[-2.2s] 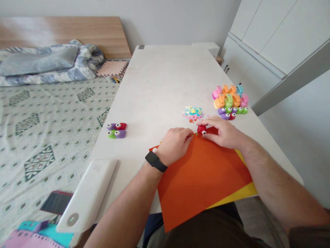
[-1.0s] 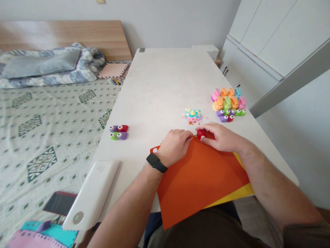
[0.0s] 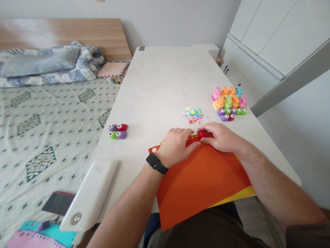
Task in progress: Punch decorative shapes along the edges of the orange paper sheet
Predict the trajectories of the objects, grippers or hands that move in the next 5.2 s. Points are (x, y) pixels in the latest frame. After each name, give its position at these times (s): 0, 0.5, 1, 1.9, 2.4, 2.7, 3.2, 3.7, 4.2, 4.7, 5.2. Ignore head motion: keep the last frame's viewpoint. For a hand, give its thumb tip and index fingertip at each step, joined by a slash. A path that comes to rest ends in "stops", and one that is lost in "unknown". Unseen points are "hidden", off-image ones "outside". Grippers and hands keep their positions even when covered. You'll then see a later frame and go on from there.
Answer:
left hand: (199, 143)/(194, 135) (208, 144)/(200, 134) (208, 145)/(200, 136) (207, 145)/(199, 137) (208, 145)/(200, 136) (206, 147)/(200, 134) (193, 138)/(194, 133) (200, 145)/(196, 134) (205, 147)/(199, 133) (205, 143)/(199, 136) (204, 146)/(198, 132)

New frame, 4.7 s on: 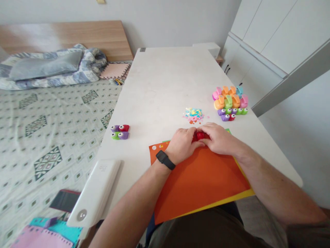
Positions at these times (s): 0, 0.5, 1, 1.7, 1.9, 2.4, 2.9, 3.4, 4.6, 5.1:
red googly-eyed craft punch: (201, 135) (202, 134) (201, 132) (200, 134) (200, 133) (200, 133) (199, 132) (204, 126) (216, 133) (214, 135)
left hand: (206, 143)/(200, 136) (204, 146)/(198, 133) (193, 137)/(194, 138) (193, 138)/(195, 138) (193, 138)/(195, 138) (192, 139)/(194, 137) (192, 139)/(194, 137) (192, 139)/(193, 138) (194, 140)/(197, 141) (194, 141)/(197, 141)
right hand: (200, 140)/(197, 137) (200, 141)/(196, 134) (201, 138)/(196, 132) (199, 139)/(195, 133) (200, 139)/(195, 134) (199, 137)/(196, 134) (199, 137)/(196, 135) (204, 130)/(201, 128) (207, 138)/(204, 136) (204, 140)/(200, 139)

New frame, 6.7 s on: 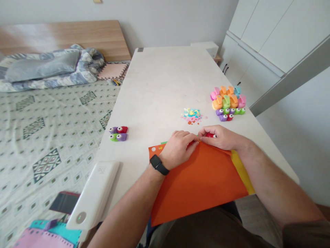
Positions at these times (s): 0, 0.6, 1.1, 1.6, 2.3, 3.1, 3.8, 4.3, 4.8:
red googly-eyed craft punch: (209, 135) (208, 122) (208, 122) (232, 110) (239, 109) (238, 117) stops
right hand: (200, 140)/(199, 141) (200, 123)/(198, 123) (202, 122)/(198, 119) (225, 112)/(227, 104) (235, 113)/(238, 104) (236, 120)/(236, 114) (239, 120)/(236, 114) (237, 121)/(238, 114) (235, 119)/(238, 119)

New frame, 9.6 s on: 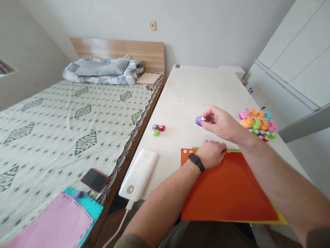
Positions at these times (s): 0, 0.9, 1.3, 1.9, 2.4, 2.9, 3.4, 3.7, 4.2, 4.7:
purple googly-eyed craft punch: (200, 121) (237, 142) (236, 143) (235, 145) (234, 146) (235, 147) (233, 148) stops
right hand: (199, 124)/(202, 119) (239, 148)/(231, 138) (237, 150)/(230, 140) (237, 151)/(229, 142) (235, 151)/(227, 142) (236, 151)/(228, 143) (234, 154)/(226, 142) (234, 154)/(227, 145) (232, 154)/(228, 147) (230, 153)/(227, 148)

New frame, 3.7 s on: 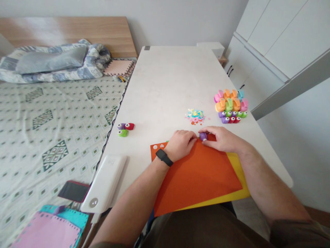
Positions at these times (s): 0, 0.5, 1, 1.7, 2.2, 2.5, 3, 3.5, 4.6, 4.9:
purple googly-eyed craft punch: (203, 136) (203, 137) (203, 137) (203, 137) (203, 136) (203, 136) (203, 136) (203, 136) (206, 130) (208, 124)
left hand: (195, 139)/(196, 140) (195, 140)/(196, 141) (196, 140)/(196, 141) (208, 146)/(203, 134) (209, 144)/(201, 137) (208, 143)/(201, 137) (207, 143)/(201, 137) (208, 144)/(202, 137) (204, 146)/(200, 131) (200, 142)/(198, 133)
right hand: (205, 142)/(198, 134) (203, 142)/(199, 136) (202, 141)/(199, 137) (203, 141)/(199, 136) (202, 141)/(200, 137) (202, 141)/(200, 137) (202, 141)/(201, 137) (202, 141)/(201, 137) (205, 135)/(201, 129) (208, 125)/(205, 121)

